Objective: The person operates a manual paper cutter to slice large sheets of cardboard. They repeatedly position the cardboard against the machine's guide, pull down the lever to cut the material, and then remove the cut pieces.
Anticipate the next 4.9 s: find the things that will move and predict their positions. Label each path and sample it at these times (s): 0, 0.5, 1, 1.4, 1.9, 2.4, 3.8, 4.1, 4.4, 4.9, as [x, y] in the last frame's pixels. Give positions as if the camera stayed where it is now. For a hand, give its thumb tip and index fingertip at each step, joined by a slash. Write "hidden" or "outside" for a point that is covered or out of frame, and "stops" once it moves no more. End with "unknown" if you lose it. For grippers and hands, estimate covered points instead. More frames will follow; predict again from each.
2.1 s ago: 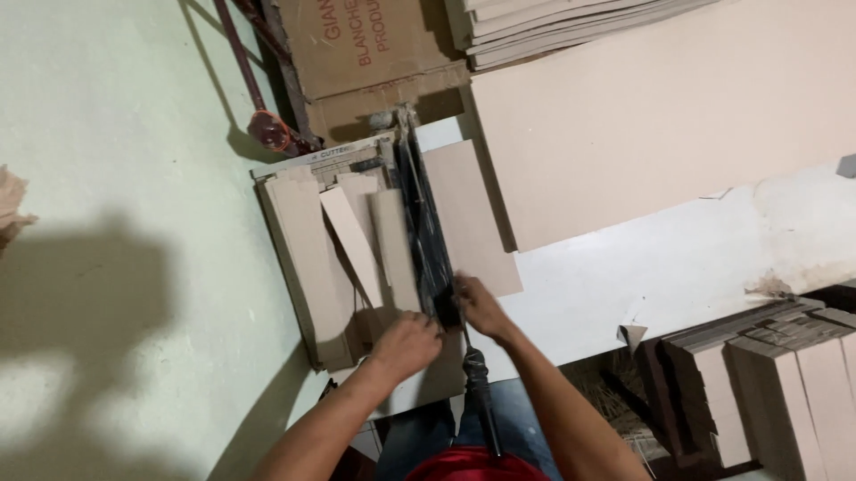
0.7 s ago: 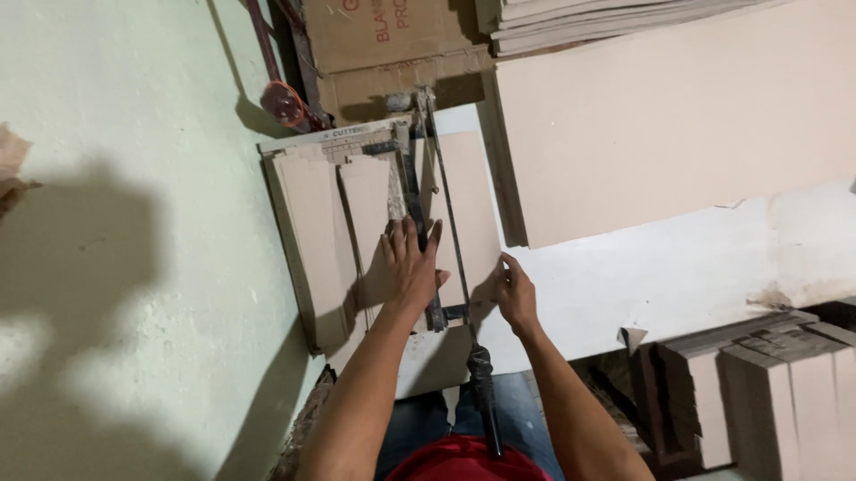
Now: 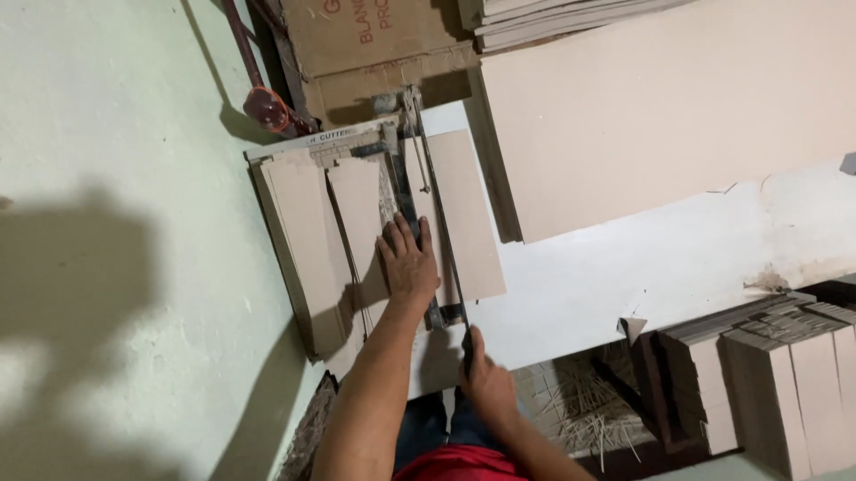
small cardboard sheet: [457, 216] [462, 212] [468, 211] [465, 208] [444, 226] [448, 220] [456, 219] [453, 215] [450, 227] [432, 218]
cardboard strip: hidden [423, 207] [426, 245] [363, 235] [360, 225] [360, 225] [360, 225] hidden hidden hidden
cardboard strip: hidden hidden hidden hidden hidden hidden [417, 245] [367, 235] stops
left hand: [433, 276]/[423, 218] [440, 281]/[423, 217] [442, 316]/[438, 323] [399, 322]/[405, 300] [409, 271]/[399, 235] [439, 285]/[422, 238] [433, 323]/[428, 331] [398, 315]/[397, 316] [398, 300]/[402, 294] [436, 275]/[424, 224]
right hand: [462, 367]/[476, 327] [465, 365]/[476, 322] [491, 275]/[511, 256] [495, 253]/[500, 245] [474, 267]/[477, 250] [486, 302]/[489, 270] [472, 268]/[488, 265] [462, 261]/[476, 263] [467, 276]/[464, 273] [455, 262]/[452, 256]

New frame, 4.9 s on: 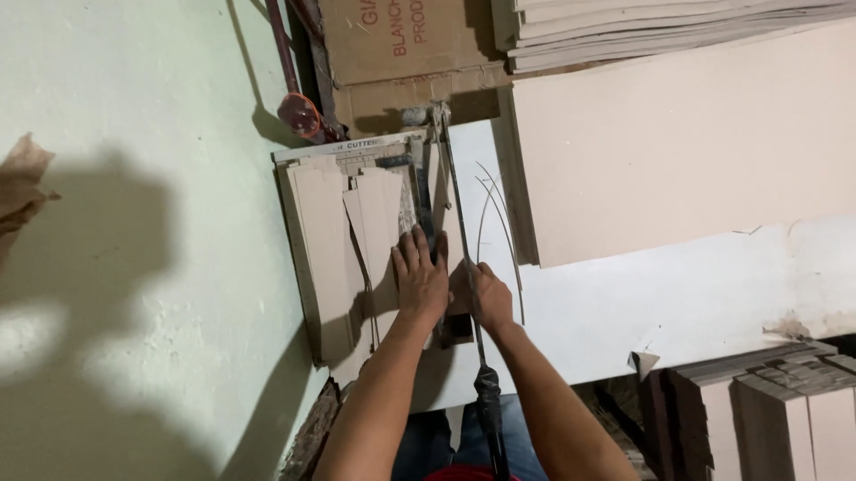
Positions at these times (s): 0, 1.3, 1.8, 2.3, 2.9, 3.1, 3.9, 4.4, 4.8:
paper cutter blade lever with black handle: [481, 351] [484, 356] [484, 357] [479, 327] stops
small cardboard sheet: [451, 234] [449, 233] [407, 314] [332, 233] [380, 211] [376, 206] [372, 227] stops
large cardboard sheet: [691, 147] [691, 147] [691, 147] [691, 147] [691, 147] [691, 147] [782, 123] [788, 128] [755, 161]
left hand: [450, 292]/[443, 240] [446, 285]/[459, 286] [428, 386]/[434, 384] [360, 238]/[332, 203] [413, 273]/[406, 239] [414, 272]/[402, 243] [561, 244]/[530, 219] [569, 228]/[559, 238] [549, 293]/[550, 306]
right hand: [470, 280]/[467, 274] [482, 430]/[496, 368] [487, 438]/[496, 370] [570, 430]/[579, 388] [600, 437]/[609, 423] [590, 372]/[598, 355] [639, 242]/[624, 250] [646, 243]/[636, 251] [647, 282]/[636, 282]

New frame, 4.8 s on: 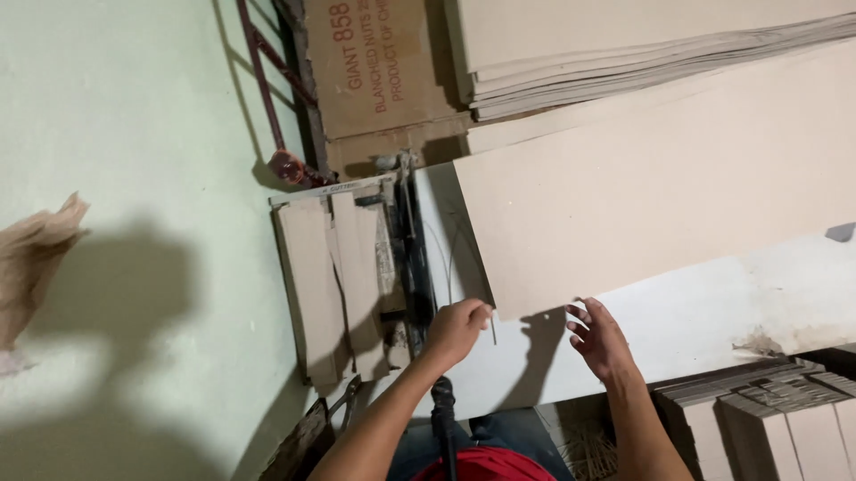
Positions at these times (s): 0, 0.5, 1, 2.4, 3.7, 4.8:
paper cutter blade lever with black handle: [436, 334] [436, 334] [436, 334] [434, 360] stops
large cardboard sheet: [669, 187] [641, 213] [612, 248] [588, 232] [595, 239] [615, 233]
left hand: [485, 307]/[489, 319] [383, 357]/[388, 348] [395, 343]/[396, 328] [416, 316]/[429, 284] [421, 312]/[406, 265] [419, 335]/[414, 344]
right hand: [588, 298]/[581, 299] [557, 320]/[571, 327] [488, 334]/[492, 345] [422, 403]/[449, 365] [486, 322]/[486, 342] [491, 333]/[501, 338]

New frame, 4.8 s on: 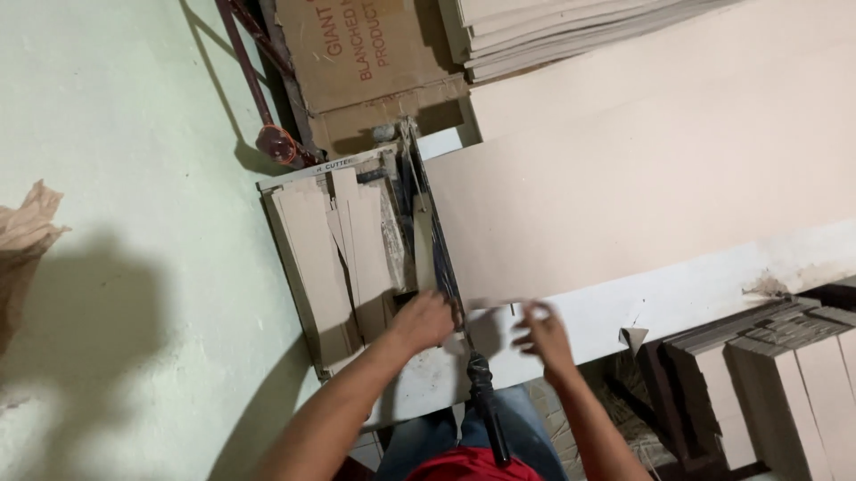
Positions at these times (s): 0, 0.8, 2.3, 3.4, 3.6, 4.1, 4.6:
cardboard strip: [425, 257] [369, 251] [369, 251] hidden hidden hidden hidden
cardboard strip: hidden hidden [413, 257] [368, 248] stops
cardboard strip: hidden hidden hidden hidden hidden [426, 225] [401, 260]
left hand: [441, 313]/[437, 323] [407, 303]/[419, 281] [435, 321]/[431, 330] [429, 297]/[418, 275] [430, 298]/[424, 237] [430, 295]/[425, 237] [430, 327]/[425, 335]
right hand: [522, 304]/[529, 308] [521, 292]/[518, 301] [535, 301]/[544, 304] [460, 383]/[484, 334] [465, 382]/[478, 343] [465, 377]/[479, 340] [542, 292]/[553, 300]

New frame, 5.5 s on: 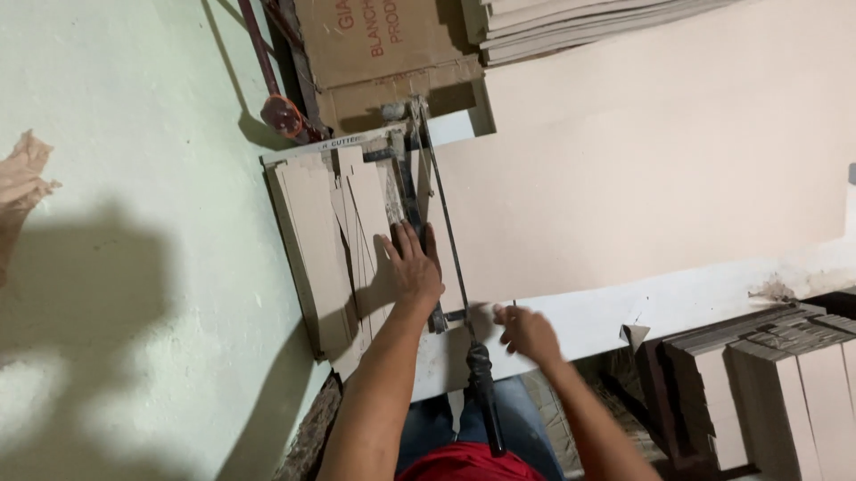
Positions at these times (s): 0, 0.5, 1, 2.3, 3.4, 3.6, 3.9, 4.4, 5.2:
large cardboard sheet: [635, 183] [639, 186] [650, 188] [623, 195] [640, 201] [627, 215] [621, 207] [624, 202] [628, 196]
cardboard strip: hidden [432, 212] [438, 238] [381, 213] stops
left hand: [440, 289]/[419, 256] [436, 287]/[429, 223] [444, 306]/[452, 304] [436, 282]/[424, 225] [391, 294]/[403, 281] [385, 293]/[395, 281] [441, 275]/[431, 230] [437, 284]/[427, 237] [439, 310]/[435, 316]
right hand: [499, 314]/[498, 319] [474, 368]/[479, 323] [516, 324]/[512, 320] [448, 386]/[483, 326] [566, 290]/[568, 305] [540, 301]/[542, 311] [526, 285]/[516, 300] [456, 377]/[481, 329] [540, 296]/[547, 300]

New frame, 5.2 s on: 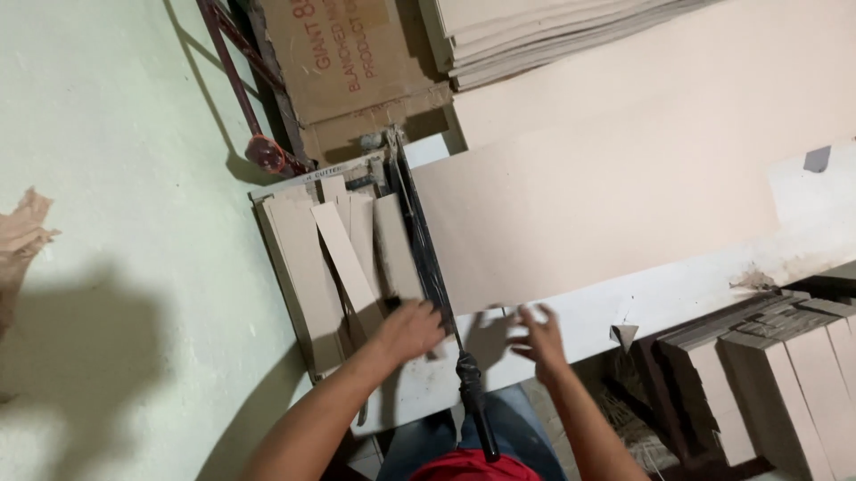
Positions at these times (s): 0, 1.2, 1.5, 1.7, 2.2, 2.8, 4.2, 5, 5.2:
large cardboard sheet: [595, 200] [576, 207] [582, 207] [577, 201] [583, 205] [566, 210] [580, 205] [578, 208] [569, 225]
cardboard strip: [401, 261] [362, 248] [362, 248] [362, 248] [362, 248] hidden hidden hidden hidden
cardboard strip: hidden hidden hidden [413, 223] [409, 263] [359, 239] hidden hidden hidden
cardboard strip: hidden hidden hidden hidden hidden hidden [386, 271] [348, 252] [350, 253]
left hand: [429, 324]/[426, 330] [429, 298]/[407, 258] [435, 305]/[417, 242] [431, 299]/[413, 239] [433, 326]/[428, 331] [425, 292]/[412, 254] [424, 344]/[425, 346] [397, 316]/[401, 304] [413, 299]/[413, 281]
right hand: [522, 302]/[531, 306] [482, 324]/[487, 326] [460, 391]/[468, 341] [466, 382]/[469, 335] [534, 288]/[551, 298] [512, 296]/[511, 304] [441, 309]/[439, 299] [552, 286]/[556, 295] [536, 306]/[533, 319]

